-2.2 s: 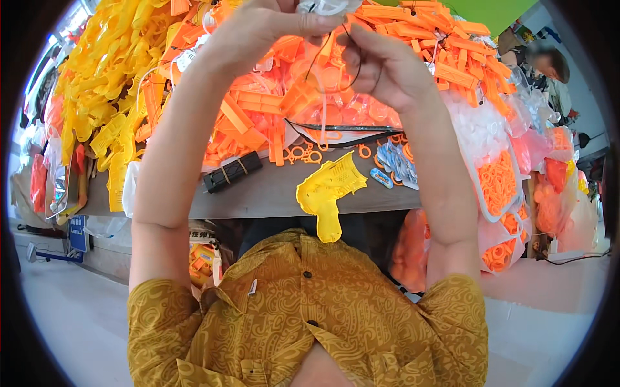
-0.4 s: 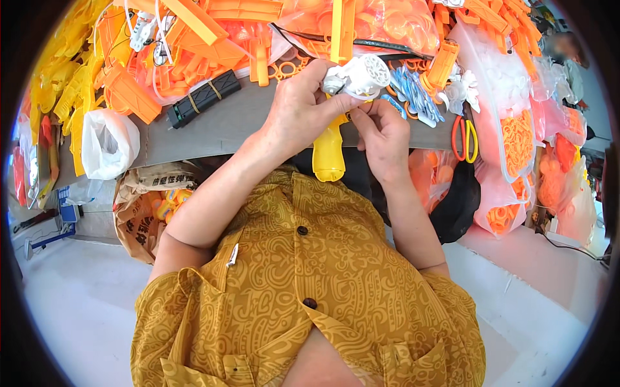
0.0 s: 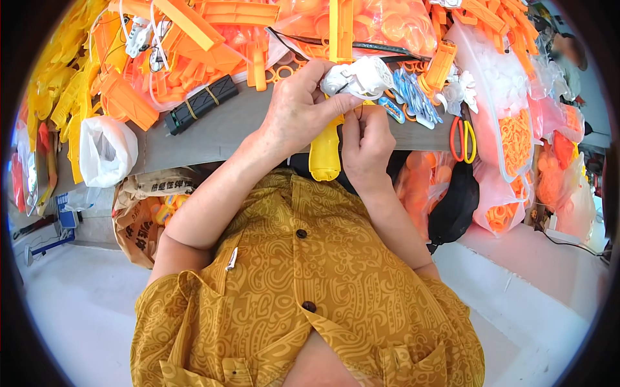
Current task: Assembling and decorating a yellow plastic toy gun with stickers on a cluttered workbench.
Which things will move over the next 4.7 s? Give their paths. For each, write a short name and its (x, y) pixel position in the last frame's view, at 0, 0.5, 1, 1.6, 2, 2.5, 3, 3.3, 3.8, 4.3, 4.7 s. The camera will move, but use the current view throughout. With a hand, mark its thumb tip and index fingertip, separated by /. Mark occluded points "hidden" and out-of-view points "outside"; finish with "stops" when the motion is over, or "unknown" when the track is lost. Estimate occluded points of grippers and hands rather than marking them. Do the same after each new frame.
yellow toy gun shell half: (326, 143) (326, 143) (326, 143) (326, 143) (326, 143) (326, 143) (326, 143) (323, 111) (313, 104) stops
white motor mechanism with tube: (357, 78) (362, 88) (357, 84) (353, 87) (352, 89) (366, 92) (371, 112) (376, 112) (355, 99) stops
orange battery compartment: (340, 31) (340, 31) (340, 31) (340, 31) (340, 31) (340, 31) (330, 12) (316, 44) (289, 114) (293, 111) (291, 107)
left hand: (355, 99)/(338, 82) (353, 106)/(344, 81) (345, 100)/(341, 74) (341, 102)/(338, 72) (336, 104)/(337, 69) (333, 97)/(347, 87) (359, 66)/(365, 60) (315, 88)/(335, 67) (307, 127)/(302, 85) (301, 116)/(300, 96) (302, 110)/(294, 93)
right hand: (348, 112)/(356, 116) (346, 109)/(350, 99) (350, 128)/(365, 102) (350, 129)/(349, 103) (356, 102)/(370, 73) (380, 101)/(385, 75) (389, 119)/(391, 92) (399, 119)/(396, 92) (367, 107)/(375, 87) stops

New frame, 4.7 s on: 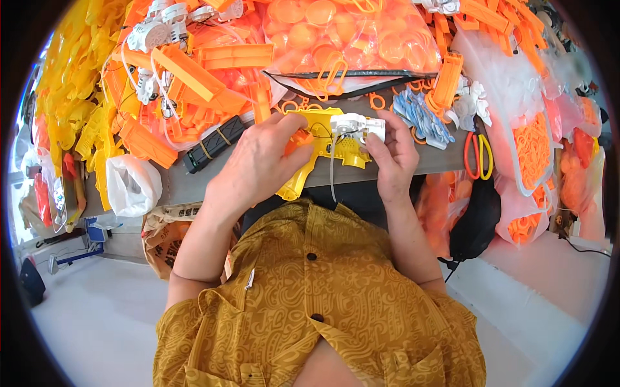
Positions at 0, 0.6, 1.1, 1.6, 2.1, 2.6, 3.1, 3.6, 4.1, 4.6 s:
yellow toy gun shell half: (320, 141) (327, 141) (327, 141) (331, 170) (331, 170) (331, 170) (331, 170) (325, 165) (314, 133) (302, 127)
white motor mechanism with tube: (357, 128) (359, 125) (359, 123) (344, 118) (340, 121) (352, 138) (336, 142) (327, 139) (293, 106) (290, 100)
orange battery compartment: (297, 143) (306, 152) (310, 146) (297, 144) (288, 170) (280, 195) (288, 178) (283, 171) (284, 167) (279, 161)
left hand: (308, 146)/(299, 129) (316, 132)/(312, 109) (306, 135)/(313, 118) (321, 132)/(320, 117) (326, 141)/(328, 136) (327, 147)/(341, 127) (308, 147)/(323, 116) (301, 143)/(313, 113) (294, 131)/(286, 93) (286, 126)/(284, 84)
right hand: (371, 137)/(379, 111) (374, 132)/(378, 109) (375, 130)/(376, 111) (360, 120)/(351, 112) (341, 121)/(344, 104) (341, 135)/(343, 109) (348, 185)/(358, 128) (339, 181)/(340, 114) (323, 150)/(324, 98) (313, 138)/(314, 86)

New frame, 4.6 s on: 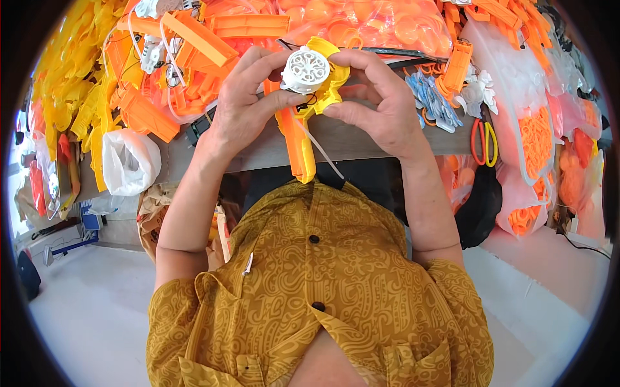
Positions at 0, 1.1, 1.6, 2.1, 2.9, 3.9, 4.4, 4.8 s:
yellow toy gun shell half: (322, 95) (323, 115) (355, 115) (324, 105) stops
white motor mechanism with tube: (305, 72) (310, 82) (366, 99) (360, 93) stops
orange battery compartment: (291, 134) (289, 141) (297, 148) (312, 129) (310, 119) stops
scissors with red and yellow handles: (483, 134) (483, 134) (483, 134) (483, 134) (478, 128) (376, 235) stops
left hand: (298, 98)/(298, 56) (299, 110)/(302, 65) (344, 105)/(360, 87) (311, 138)/(320, 108) (324, 201)/(320, 172) (351, 197)/(363, 180) stops
right hand: (328, 110)/(331, 59) (307, 135)/(353, 62) (357, 127)/(375, 91) (328, 182)/(331, 175) (482, 139)/(488, 124) (362, 254)/(371, 214) (363, 250)/(369, 217) (362, 247)/(369, 217)

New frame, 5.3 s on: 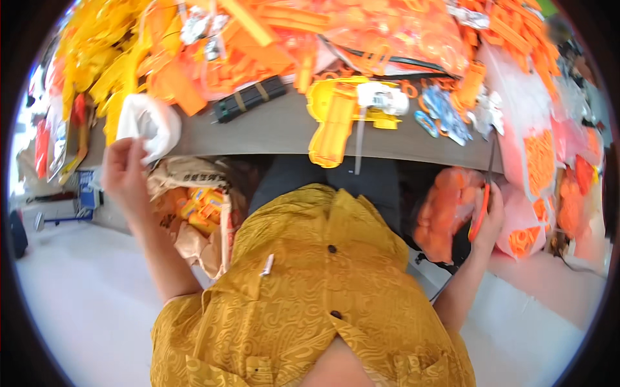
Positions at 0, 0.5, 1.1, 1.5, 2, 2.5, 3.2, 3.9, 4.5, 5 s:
scissors with red and yellow handles: (485, 192) (481, 155) (482, 144) (494, 145) stops
translucent round plastic cap: hidden hidden hidden hidden hidden (473, 130) (418, 115) (402, 124) (398, 124) (389, 118)
left hand: (140, 144)/(139, 141) (291, 186)/(312, 173) (367, 169)/(368, 166) (389, 159)/(392, 148) (390, 149)/(392, 143) (396, 133)/(395, 128) (399, 121)/(395, 116) (385, 124)/(391, 121) (382, 123)/(389, 121) (387, 136)/(395, 90)
right hand: (473, 189)/(481, 180) (481, 151)/(491, 149) (481, 142)/(488, 139) (401, 154)/(401, 152) (481, 126)/(482, 124) (476, 136)/(474, 131) (431, 126)/(419, 98) (398, 136)/(411, 103) (390, 137)/(408, 105) (399, 140)/(405, 112)

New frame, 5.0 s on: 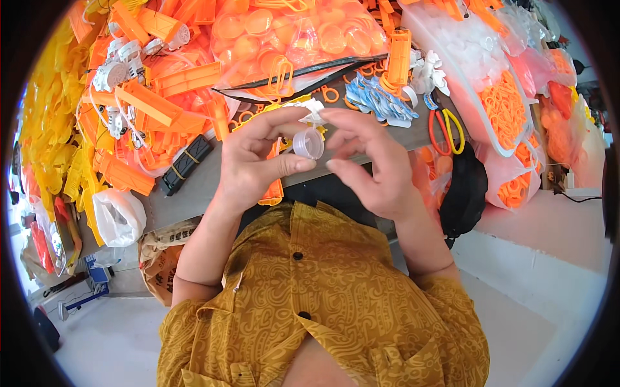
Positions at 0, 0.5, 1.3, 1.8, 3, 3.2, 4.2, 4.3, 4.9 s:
yellow toy gun shell half: (276, 112) (276, 112) (276, 112) (276, 112) (282, 146) (280, 144) (268, 148) stops
white motor mechanism with tube: (305, 108) (305, 108) (305, 108) (305, 108) (298, 115) (300, 113) (293, 111) stops
orange battery compartment: (272, 179) (272, 179) (272, 179) (272, 179) (256, 186) (256, 183) (242, 174) stops
translucent round plastic cap: (308, 144) (319, 157) (300, 136) (308, 136) (302, 134) (302, 133) (286, 124) stops
left hand: (311, 164)/(307, 112) (316, 163)/(323, 138) (301, 147)/(300, 120) (301, 145)/(314, 129) (296, 137)/(302, 124) (290, 136)/(299, 120) (279, 128)/(286, 111) stops
right hand: (326, 162)/(320, 135) (328, 152)/(324, 149) (311, 138)/(310, 145) (341, 139)/(337, 126) (317, 156)/(307, 134) (315, 158)/(307, 132) (301, 168)/(299, 128) stops

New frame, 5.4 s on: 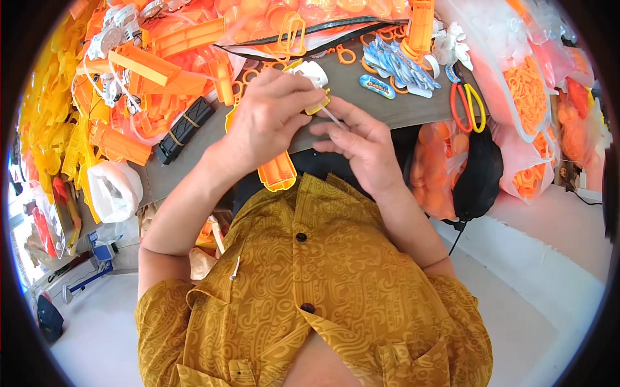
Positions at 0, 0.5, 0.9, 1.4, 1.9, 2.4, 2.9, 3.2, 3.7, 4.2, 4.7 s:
orange battery compartment: (274, 164) (271, 133) stops
orange ring trigger: (346, 55) (346, 53) (316, 126) (299, 179) (302, 126) (303, 128) (301, 123) stops
left hand: (302, 116)/(320, 95) (275, 138)/(276, 106) (283, 166)/(276, 132) (288, 183)/(286, 163) (286, 150)/(280, 108) (285, 142)/(295, 120) (283, 138)/(291, 115) (282, 134)/(291, 109) (283, 134)/(288, 110) (238, 136)/(224, 111) (183, 153)/(165, 129)
right hand: (335, 127)/(327, 95) (354, 65)/(356, 60) (341, 132)/(344, 127) (314, 193)/(314, 184) (313, 142)/(314, 132) (314, 140)/(317, 134) (310, 104)/(318, 96) (302, 80)/(312, 69) (318, 85)/(312, 77) (326, 79)/(311, 67) (288, 186)/(280, 142)

